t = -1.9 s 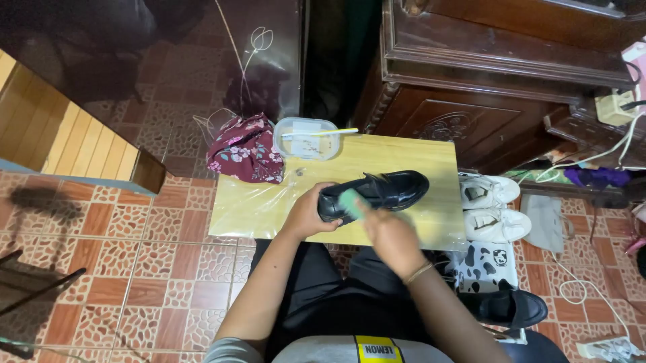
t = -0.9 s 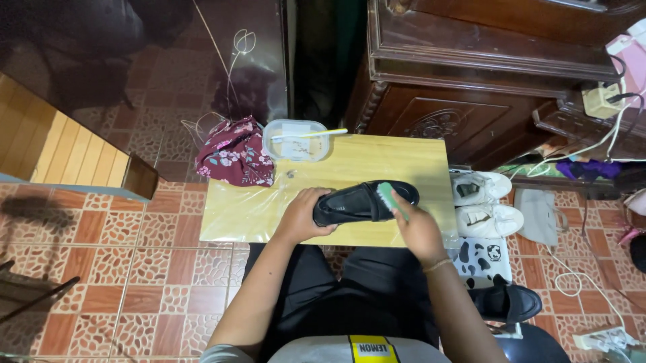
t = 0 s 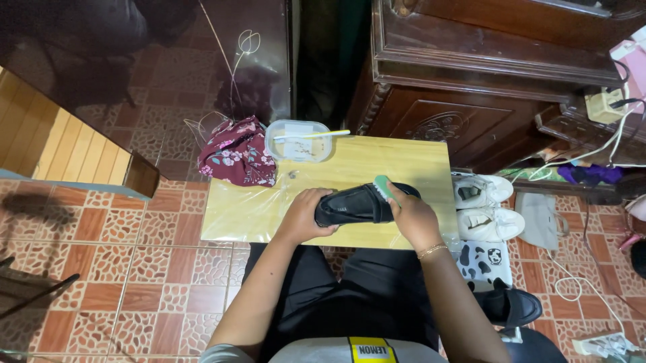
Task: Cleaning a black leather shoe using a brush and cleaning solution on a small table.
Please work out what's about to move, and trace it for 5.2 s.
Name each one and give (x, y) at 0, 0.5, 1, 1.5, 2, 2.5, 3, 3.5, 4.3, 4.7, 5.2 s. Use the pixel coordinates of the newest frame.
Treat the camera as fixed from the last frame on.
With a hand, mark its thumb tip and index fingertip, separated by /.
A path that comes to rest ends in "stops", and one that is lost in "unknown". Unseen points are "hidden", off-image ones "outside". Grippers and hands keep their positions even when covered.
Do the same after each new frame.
green scrub brush: (386, 190) (384, 198) (416, 198) (401, 213) (393, 206) (401, 196) (335, 211) (348, 204) (377, 203) (358, 216) (387, 212)
left hand: (335, 231)/(332, 193) (335, 230)/(333, 194) (335, 230)/(332, 193) (335, 229)/(331, 194) (328, 213)/(321, 187) (329, 212)/(323, 185) (330, 210)/(325, 182) (331, 210)/(322, 180) (363, 227)/(340, 186) (365, 228)/(345, 187) (346, 228)/(359, 199)
right hand: (392, 202)/(388, 185) (391, 212)/(388, 195) (423, 212)/(422, 195) (403, 226)/(403, 206) (400, 222)/(397, 197) (405, 212)/(404, 189) (346, 228)/(338, 208) (357, 224)/(351, 202) (387, 224)/(381, 199) (374, 240)/(365, 221) (396, 233)/(392, 203)

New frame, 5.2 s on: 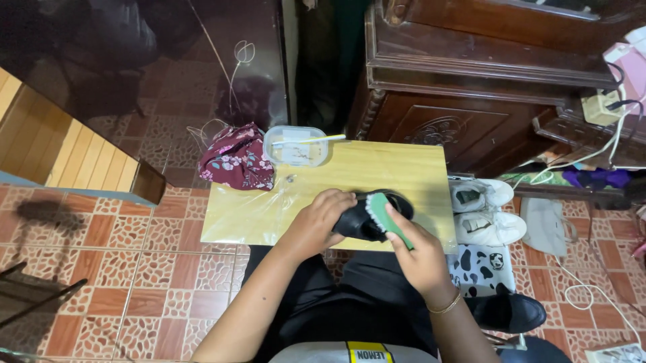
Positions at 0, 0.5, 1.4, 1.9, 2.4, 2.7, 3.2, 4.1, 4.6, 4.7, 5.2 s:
black leather loafer: (369, 216) (368, 209) (364, 205) (361, 203) (364, 208) stops
green scrub brush: (383, 214) (353, 220) (407, 190) (403, 185) (367, 198) (394, 188) (365, 210) (360, 210) (343, 217) (350, 212) (352, 203)
left hand: (343, 230)/(354, 201) (330, 222)/(330, 216) (326, 220)/(334, 204) (329, 220)/(331, 202) (320, 223)/(335, 209) (324, 224)/(336, 209) (336, 232)/(331, 214) (336, 234)/(331, 211) (337, 233)/(329, 199) stops
right hand: (391, 234)/(386, 204) (363, 239)/(354, 217) (410, 202)/(408, 179) (409, 196)/(407, 174) (374, 211)/(369, 188) (401, 198)/(398, 179) (373, 225)/(371, 212) (367, 231)/(364, 204) (352, 233)/(346, 207) (361, 226)/(354, 203) (361, 215)/(355, 191)

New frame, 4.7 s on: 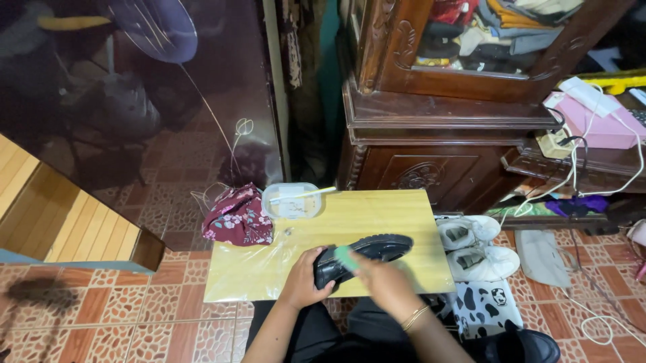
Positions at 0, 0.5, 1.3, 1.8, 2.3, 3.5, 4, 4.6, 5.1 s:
green scrub brush: (346, 259) (347, 250) (358, 245) (348, 249) (384, 242) (331, 272) (337, 270) (385, 247) (323, 272)
right hand: (357, 272)/(349, 250) (356, 261)/(349, 239) (365, 259)/(361, 235) (355, 261)/(351, 239) (392, 260)/(390, 240) (345, 291)/(338, 274) (347, 286)/(341, 266) (394, 267)/(389, 243) (336, 289)/(326, 268)

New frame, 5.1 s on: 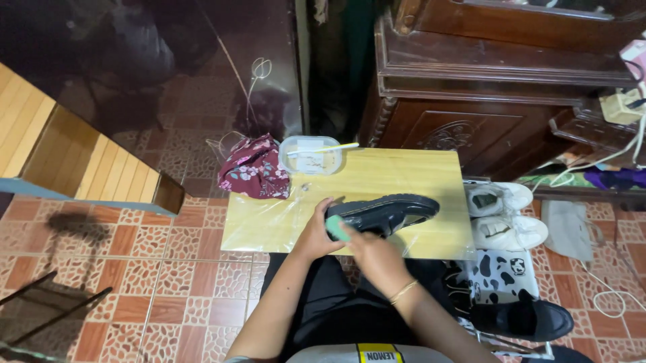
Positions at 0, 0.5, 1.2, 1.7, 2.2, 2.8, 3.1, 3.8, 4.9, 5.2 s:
green scrub brush: (338, 229) (337, 238) (360, 223) (336, 228) (406, 206) (377, 209) (350, 224) (348, 224) (391, 204) (351, 224)
right hand: (350, 246)/(341, 225) (344, 254)/(342, 237) (372, 241)/(366, 216) (346, 246)/(340, 227) (410, 225)/(411, 200) (383, 226)/(380, 205) (362, 244)/(354, 220) (361, 242)/(352, 218) (400, 220)/(396, 194) (360, 243)/(353, 218)

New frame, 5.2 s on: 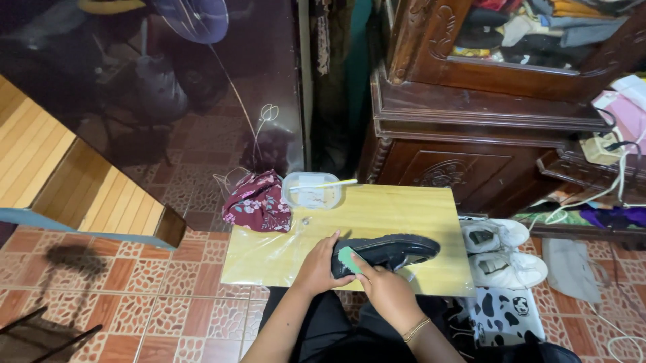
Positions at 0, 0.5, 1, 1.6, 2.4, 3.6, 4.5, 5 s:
green scrub brush: (350, 260) (355, 253) (393, 241) (356, 260) (377, 244) (407, 216) (330, 196) (330, 194)
right hand: (359, 279)/(353, 254) (363, 271)/(359, 245) (398, 257)/(398, 232) (366, 279)/(359, 252) (384, 261)/(382, 236) (414, 235)/(418, 215) (346, 197)/(342, 198) (345, 198)/(343, 197)

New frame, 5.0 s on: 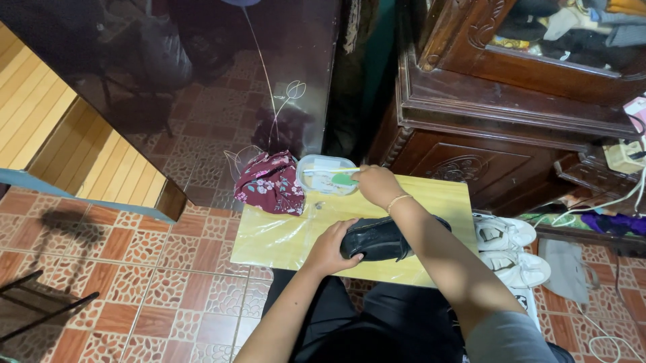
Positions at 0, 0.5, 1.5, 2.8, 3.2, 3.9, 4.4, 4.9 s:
green scrub brush: (345, 179) (360, 177) (355, 182) (446, 235) (438, 225) (397, 232) (416, 233) (409, 237)
right hand: (360, 184)/(358, 184) (368, 183)/(361, 178) (371, 189)/(370, 185) (449, 247)/(450, 246) (448, 245)/(445, 226) (408, 254)/(403, 236) (424, 255)/(423, 253) (419, 259)/(414, 249)

